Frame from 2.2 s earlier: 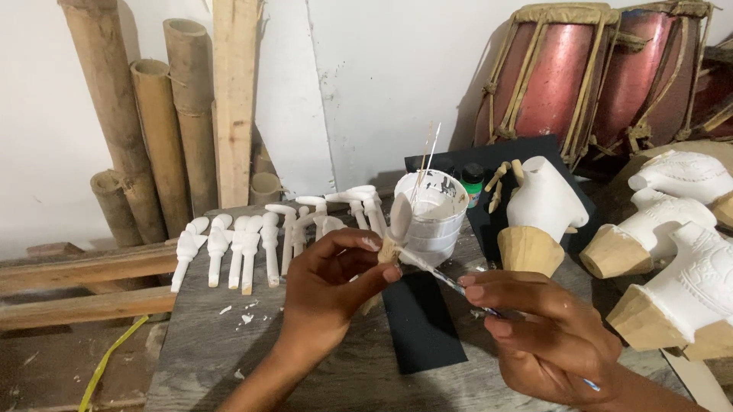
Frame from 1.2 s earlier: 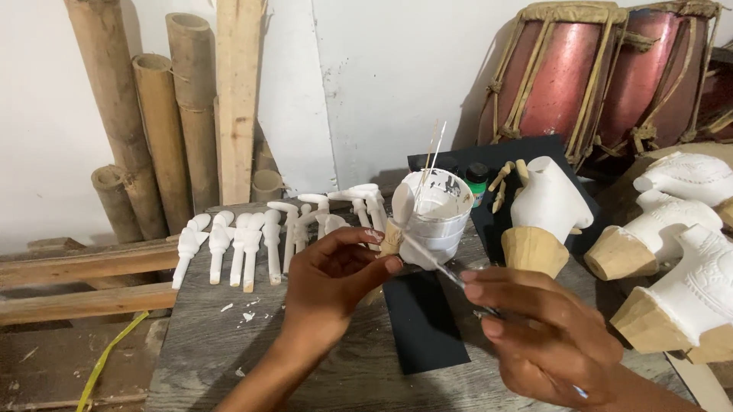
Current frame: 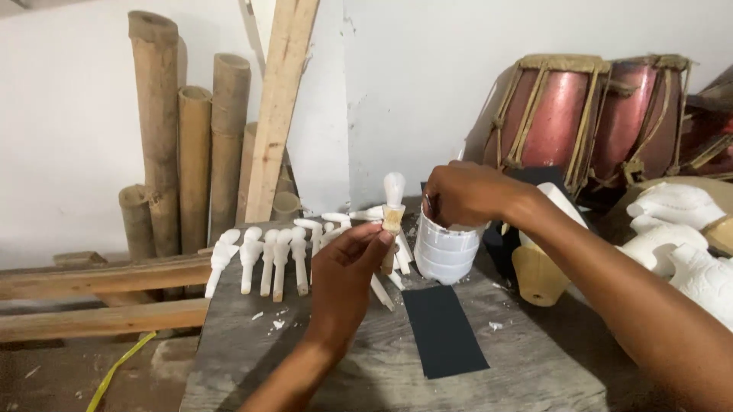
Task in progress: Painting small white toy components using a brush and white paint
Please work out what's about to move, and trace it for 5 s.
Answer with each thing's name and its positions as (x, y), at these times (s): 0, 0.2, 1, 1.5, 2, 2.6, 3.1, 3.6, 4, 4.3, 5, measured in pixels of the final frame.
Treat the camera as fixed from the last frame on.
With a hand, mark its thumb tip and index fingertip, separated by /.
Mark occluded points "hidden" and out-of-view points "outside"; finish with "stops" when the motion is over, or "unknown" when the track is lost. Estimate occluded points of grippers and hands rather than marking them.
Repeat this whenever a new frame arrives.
carved wooden toy limb with white tip: (392, 222) (390, 220) (408, 235) (415, 236) (413, 236) (412, 238) (411, 237) (412, 237) (412, 238) (417, 240) (426, 247)
thin blue-handled paintbrush: (474, 193) (482, 194) (516, 197) (528, 200) (538, 196) (553, 197) (557, 200) (555, 197) (561, 196) (560, 227) (520, 275)
left hand: (386, 236)/(387, 227) (385, 237)/(386, 226) (404, 255)/(395, 238) (409, 254)/(403, 240) (409, 253)/(404, 240) (407, 256)/(403, 242) (407, 255)/(400, 242) (407, 255)/(400, 239) (407, 255)/(400, 241) (414, 259)/(405, 248) (424, 266)/(414, 259)
right hand: (459, 208)/(439, 227) (451, 221)/(444, 230) (529, 191)/(532, 187) (530, 195)/(544, 189) (539, 189)/(552, 187) (554, 188)/(567, 183) (556, 190)/(569, 181) (551, 187)/(563, 187) (558, 181)/(573, 185) (566, 219)/(587, 221) (533, 288)/(545, 287)

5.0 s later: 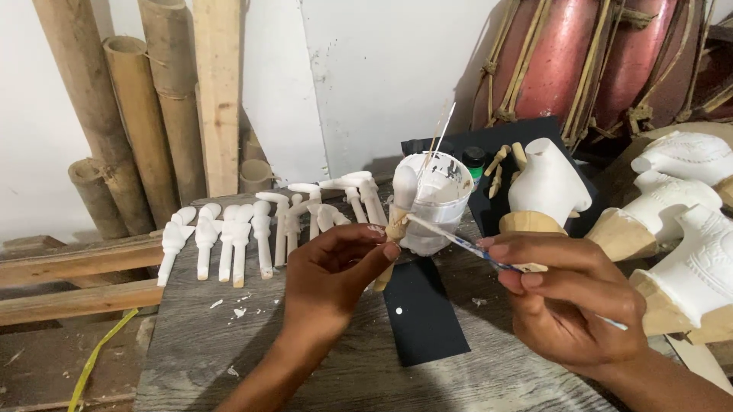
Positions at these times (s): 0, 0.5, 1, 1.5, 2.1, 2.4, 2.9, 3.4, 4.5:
thin blue-handled paintbrush: (504, 265) (495, 259) (472, 275) (487, 269) (485, 277) stops
right hand: (520, 282)/(534, 280) (508, 281)/(519, 276) (477, 300)/(483, 293) (497, 291)/(505, 295) (494, 298)/(491, 299) (488, 298)/(484, 298) (498, 299)/(493, 300) (492, 296)/(486, 296) (485, 296)/(501, 291)

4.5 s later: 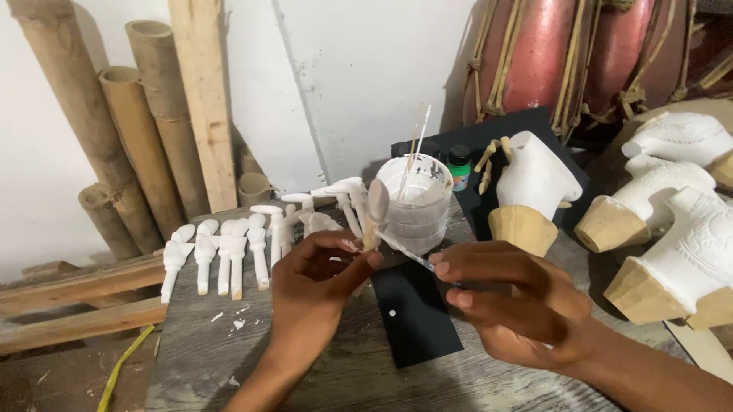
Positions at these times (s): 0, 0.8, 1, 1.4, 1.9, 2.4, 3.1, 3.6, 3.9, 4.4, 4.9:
thin blue-handled paintbrush: (451, 280) (449, 292) (438, 301) (436, 289) (447, 287) (439, 288) (428, 289) (438, 298) (440, 303) (444, 296) (441, 296)
left hand: (376, 257)/(361, 248) (371, 257)/(353, 250) (373, 257)/(355, 251) (375, 261)/(355, 253) (372, 257)/(351, 252) (372, 258)/(354, 249) (370, 255)/(350, 250) (374, 256)/(349, 257) stops
right hand: (455, 299)/(466, 294) (449, 314)/(449, 309) (436, 328)/(438, 315) (443, 307)/(447, 311) (455, 313)/(451, 309) (448, 313)/(442, 309) (441, 320)/(440, 317) (444, 321)/(438, 318) (445, 328)/(442, 326) (450, 319)/(441, 315) (446, 319)/(439, 313)

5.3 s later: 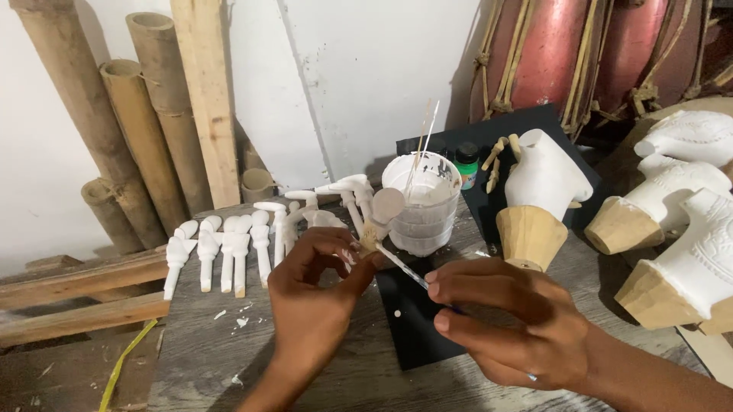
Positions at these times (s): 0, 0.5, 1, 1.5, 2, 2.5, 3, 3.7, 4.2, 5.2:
thin blue-handled paintbrush: (444, 301) (439, 311) (440, 311) (445, 304) (448, 306) (446, 307) (439, 309) (434, 311) (434, 313) (444, 310)
left hand: (378, 259)/(355, 259) (381, 261)/(355, 263) (375, 258)/(350, 266) (378, 261)/(355, 262) (374, 259)/(354, 264) (376, 260)/(356, 263) (370, 256)/(347, 265) (371, 260)/(355, 266) (369, 260)/(352, 272) (370, 263)/(352, 277)
right hand: (448, 327)/(440, 319) (430, 334)/(431, 329) (462, 351)/(434, 333) (440, 327)/(434, 323) (450, 334)/(436, 330) (457, 335)/(436, 330) (465, 363)/(432, 334) (446, 340)/(425, 330) (446, 336)/(428, 333) (453, 356)/(430, 334)

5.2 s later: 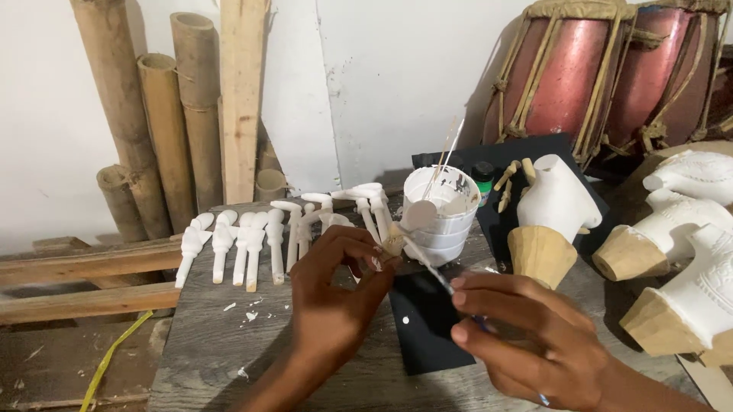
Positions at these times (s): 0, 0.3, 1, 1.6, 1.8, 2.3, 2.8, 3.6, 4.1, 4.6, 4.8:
thin blue-handled paintbrush: (468, 308) (480, 300) (474, 308) (472, 311) (478, 314) (473, 296) (466, 305) (476, 299) (466, 302) (473, 292) (478, 290)
left hand: (395, 260)/(379, 271) (399, 261)/(384, 267) (397, 258)/(379, 264) (398, 259)/(388, 254) (390, 256)/(380, 257) (393, 255)/(382, 250) (392, 256)/(381, 239) (393, 254)/(387, 242) stops
right hand: (475, 352)/(456, 328) (491, 352)/(475, 317) (483, 353)/(463, 329) (470, 338)/(455, 324) (485, 357)/(468, 334) (474, 318)/(459, 312) (458, 328)/(447, 317) (471, 322)/(458, 312) (469, 321)/(452, 318) (473, 309)/(466, 305) (478, 304)/(474, 301)

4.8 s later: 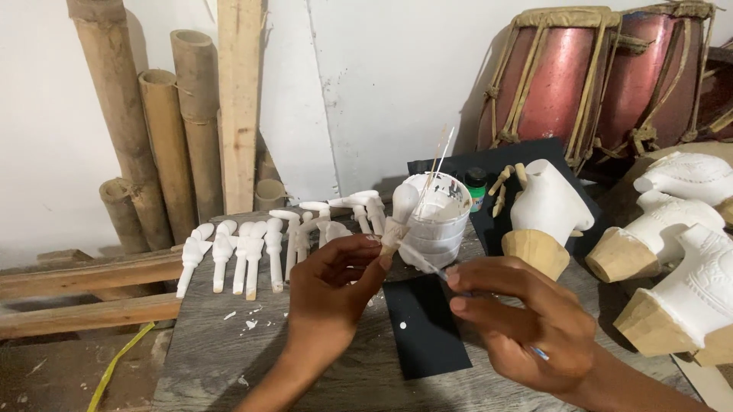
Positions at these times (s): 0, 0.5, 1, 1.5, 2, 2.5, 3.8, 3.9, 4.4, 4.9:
thin blue-handled paintbrush: (466, 293) (471, 283) (460, 297) (460, 299) (459, 303) (458, 310) (452, 310) (464, 304) (468, 319) (465, 322)
left hand: (387, 261)/(382, 245) (391, 261)/(384, 246) (390, 260)/(380, 247) (395, 262)/(381, 258) (392, 262)/(378, 258) (394, 263)/(383, 257) (379, 264)/(368, 269) stops
right hand: (467, 307)/(462, 304) (477, 298)/(467, 290) (457, 319)/(451, 308) (467, 321)/(452, 309) (468, 329)/(454, 314) (459, 333)/(444, 323) (456, 336)/(441, 324) (480, 337)/(458, 322) (511, 382)/(468, 343) (481, 348)/(459, 309)

